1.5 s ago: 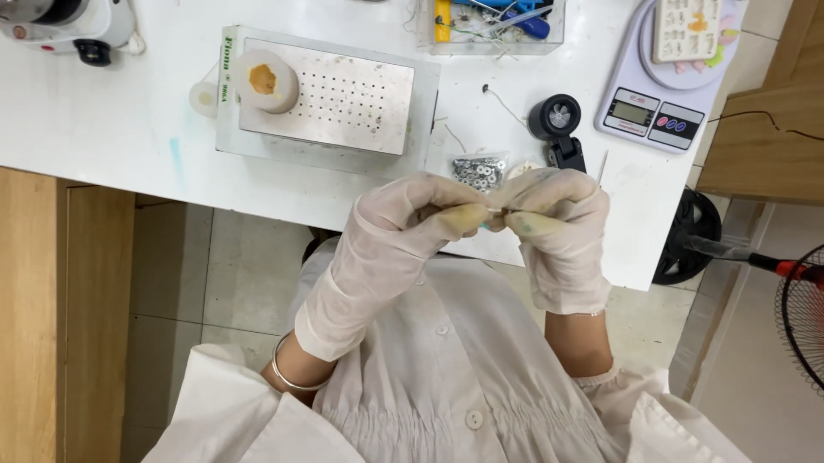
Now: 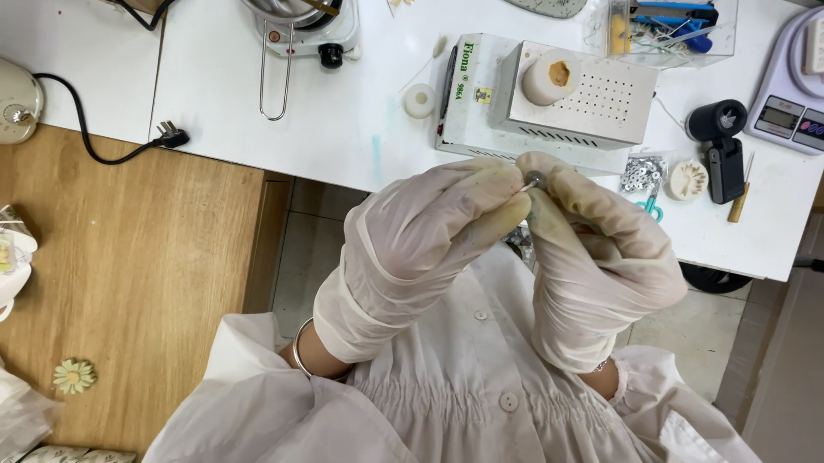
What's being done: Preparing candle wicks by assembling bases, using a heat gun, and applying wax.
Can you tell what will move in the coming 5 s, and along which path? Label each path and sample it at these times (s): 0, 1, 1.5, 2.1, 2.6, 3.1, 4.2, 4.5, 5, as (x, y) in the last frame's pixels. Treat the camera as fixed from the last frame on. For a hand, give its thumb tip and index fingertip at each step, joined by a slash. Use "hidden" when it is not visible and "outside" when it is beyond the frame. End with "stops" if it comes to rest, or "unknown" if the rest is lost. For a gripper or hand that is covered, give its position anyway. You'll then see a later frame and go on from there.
candle wick with round metal base: (532, 183) (501, 188) (461, 162) (256, 131) (243, 127) (319, 137) (251, 133) (195, 48) outside
long gold spoon: hidden (296, 11) (296, 11) (296, 11) outside outside outside outside outside
left hand: (520, 206)/(507, 173) (483, 191)/(490, 180) (445, 157)/(458, 168) (238, 141)/(262, 153) (227, 134)/(245, 123) (308, 139)/(318, 137) (237, 143)/(249, 132) (181, 59)/(190, 40) outside
right hand: (539, 185)/(561, 162) (595, 200)/(602, 181) (700, 154)/(694, 156) (324, 85)/(353, 22) outside outside outside outside outside

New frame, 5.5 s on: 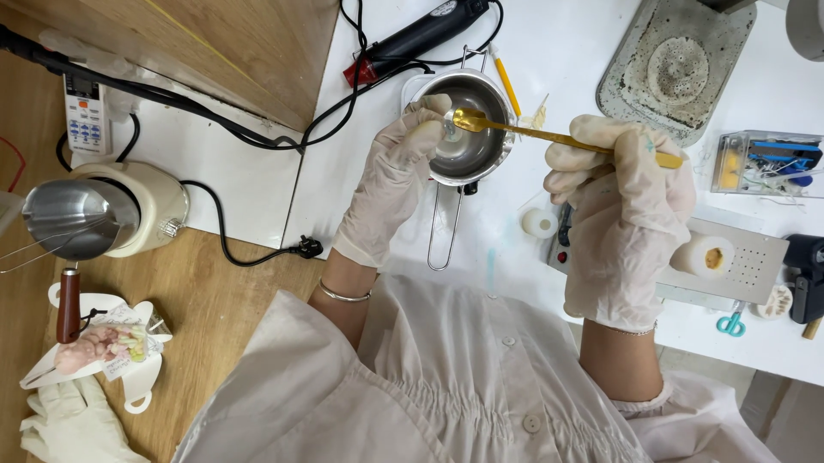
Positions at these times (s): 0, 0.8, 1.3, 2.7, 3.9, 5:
long gold spoon: (560, 139) (559, 147) (553, 150) (483, 155) (476, 144) (476, 144)
dark handheld mini fan: (807, 270) (807, 270) (807, 270) (807, 270) outside outside
left hand: (433, 131)/(441, 117) (412, 142)/(451, 118) (433, 129)/(445, 115) (447, 125)/(460, 112) (492, 141)/(477, 131) (520, 143)/(509, 134)
right hand: (640, 137)/(590, 144) (632, 154)/(588, 156) (628, 164)/(585, 158) (521, 194)/(517, 177) outside outside

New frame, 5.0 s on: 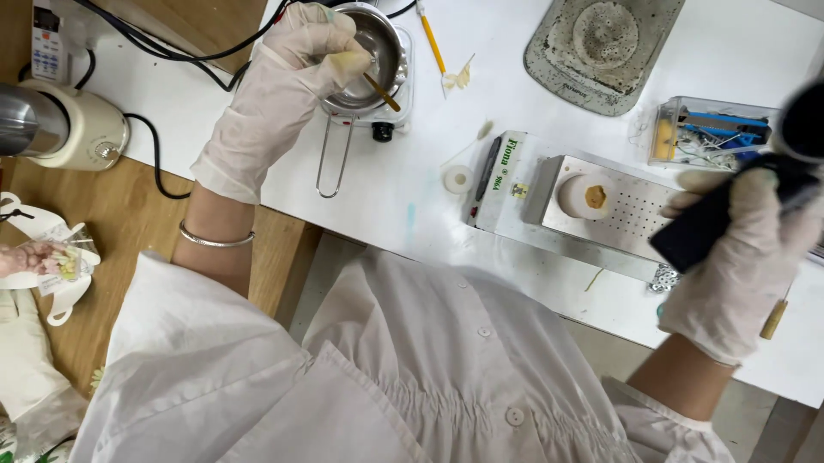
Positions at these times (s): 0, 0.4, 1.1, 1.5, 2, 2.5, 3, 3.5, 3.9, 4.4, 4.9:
candle wick with round metal base: hidden hidden hidden hidden hidden (342, 46) (333, 44) (341, 45) (351, 44) (359, 49) (367, 60)
dark handheld mini fan: (772, 174) (421, 69) (390, 56) (388, 56) (389, 58) (392, 52) (388, 60) (380, 56) (393, 54) (390, 52) (400, 60)
left hand: (364, 67)/(361, 61) (328, 51)/(328, 46) (317, 34)/(323, 35) (327, 40)/(330, 33) (329, 41)/(331, 36) (326, 46)/(346, 45) (308, 48)/(315, 74) (319, 50)/(336, 67) (327, 51)/(354, 65) (338, 56)/(354, 74) (350, 64)/(356, 90)
right hand: (745, 176)/(757, 166) (408, 122)/(439, 81) (379, 108)/(418, 72) (376, 108)/(413, 71) (377, 109)/(414, 72) (373, 108)/(417, 66) (375, 122)/(421, 75) (374, 125)/(417, 66) (383, 122)/(430, 67) (384, 121)/(428, 64) (392, 125)/(439, 70)

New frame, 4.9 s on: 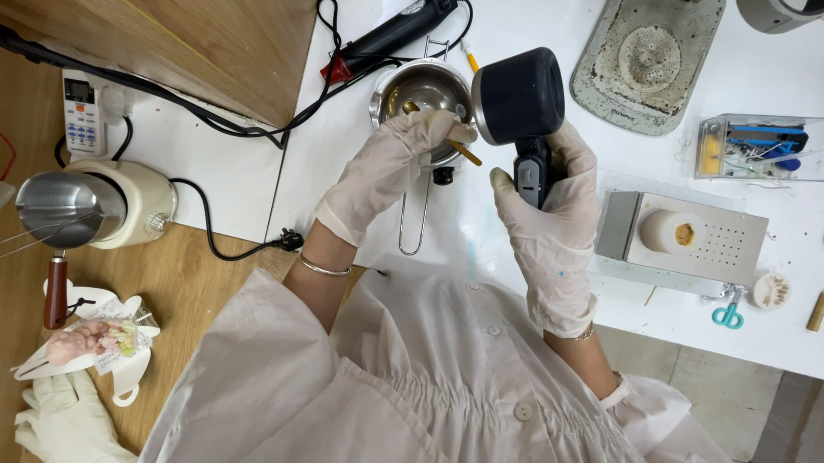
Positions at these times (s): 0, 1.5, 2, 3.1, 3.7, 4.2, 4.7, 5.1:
candle wick with round metal base: (458, 112) (476, 128) (467, 130) (461, 149) (443, 167) (436, 179) (424, 144) (420, 130)
dark handheld mini fan: (521, 120) (554, 144) (538, 154) (519, 172) (492, 242) (462, 245) (483, 224) (516, 178)
left hand: (443, 118)/(446, 141) (467, 139)/(462, 126) (465, 139)/(454, 125) (455, 166)/(448, 149) (446, 167)/(432, 161) (444, 183)/(434, 163) (422, 159)/(416, 139) (419, 153)/(414, 123)
right hand: (498, 176)/(547, 122) (523, 188)/(565, 150) (506, 202)/(548, 160) (484, 218)/(529, 167) (463, 256)/(502, 215) (468, 255)/(504, 229) (470, 240)/(515, 212) (482, 210)/(535, 179)

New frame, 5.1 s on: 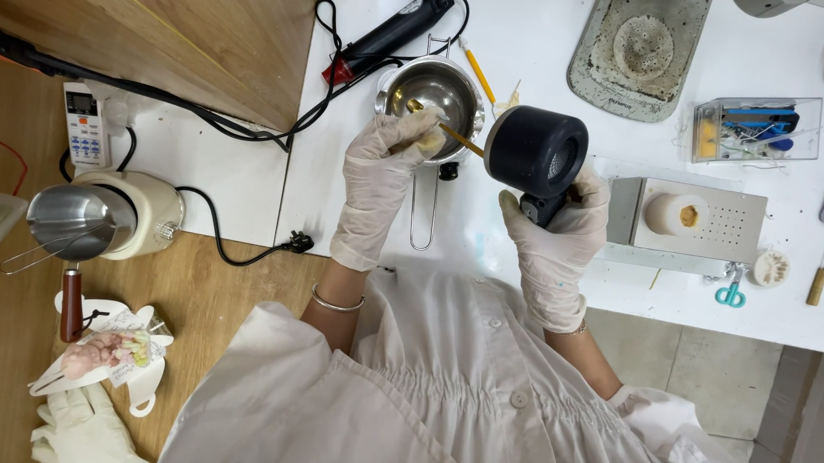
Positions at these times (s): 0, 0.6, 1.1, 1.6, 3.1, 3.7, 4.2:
dark handheld mini fan: (538, 163) (524, 163) (533, 117) (518, 120) (525, 128) (525, 125) (518, 126)
left hand: (439, 143)/(433, 113) (445, 143)/(443, 108) (449, 146)/(454, 111) (447, 144)/(449, 110) (442, 145)/(438, 135) stops
right hand: (504, 197)/(557, 163) (496, 197)/(550, 158) (520, 170)/(563, 110) (513, 169)/(551, 106) (515, 178)/(567, 138) (517, 174)/(569, 135) (512, 178)/(559, 140)

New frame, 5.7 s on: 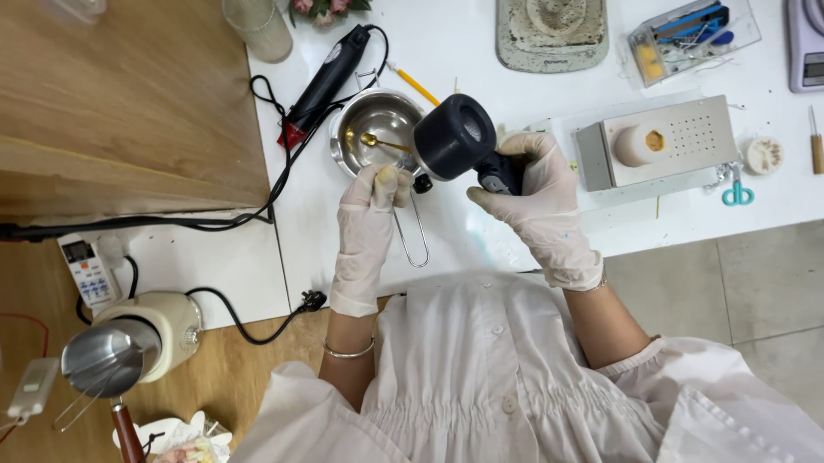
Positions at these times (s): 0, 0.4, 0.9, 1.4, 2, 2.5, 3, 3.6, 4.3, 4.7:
candle wick with round metal base: (399, 167) (435, 175) (535, 214) (664, 234) (779, 241) (795, 243) (792, 238) (812, 240) (792, 241) (778, 244)
dark handheld mini fan: (465, 145) (497, 163) (601, 192) (761, 227) outside outside outside outside outside outside
left hand: (394, 170)/(409, 185) (425, 178)/(434, 189) (523, 215)/(525, 224) (657, 240)/(650, 244) (781, 252)/(760, 252) (788, 256)/(779, 251) (788, 249)/(774, 241) (807, 245)/(791, 237) (786, 244)/(774, 238) (765, 247)/(758, 246)
right hand: (472, 195)/(503, 153) (506, 208)/(540, 164) (604, 234)/(644, 189) (759, 272)/(793, 227) outside outside outside outside outside outside

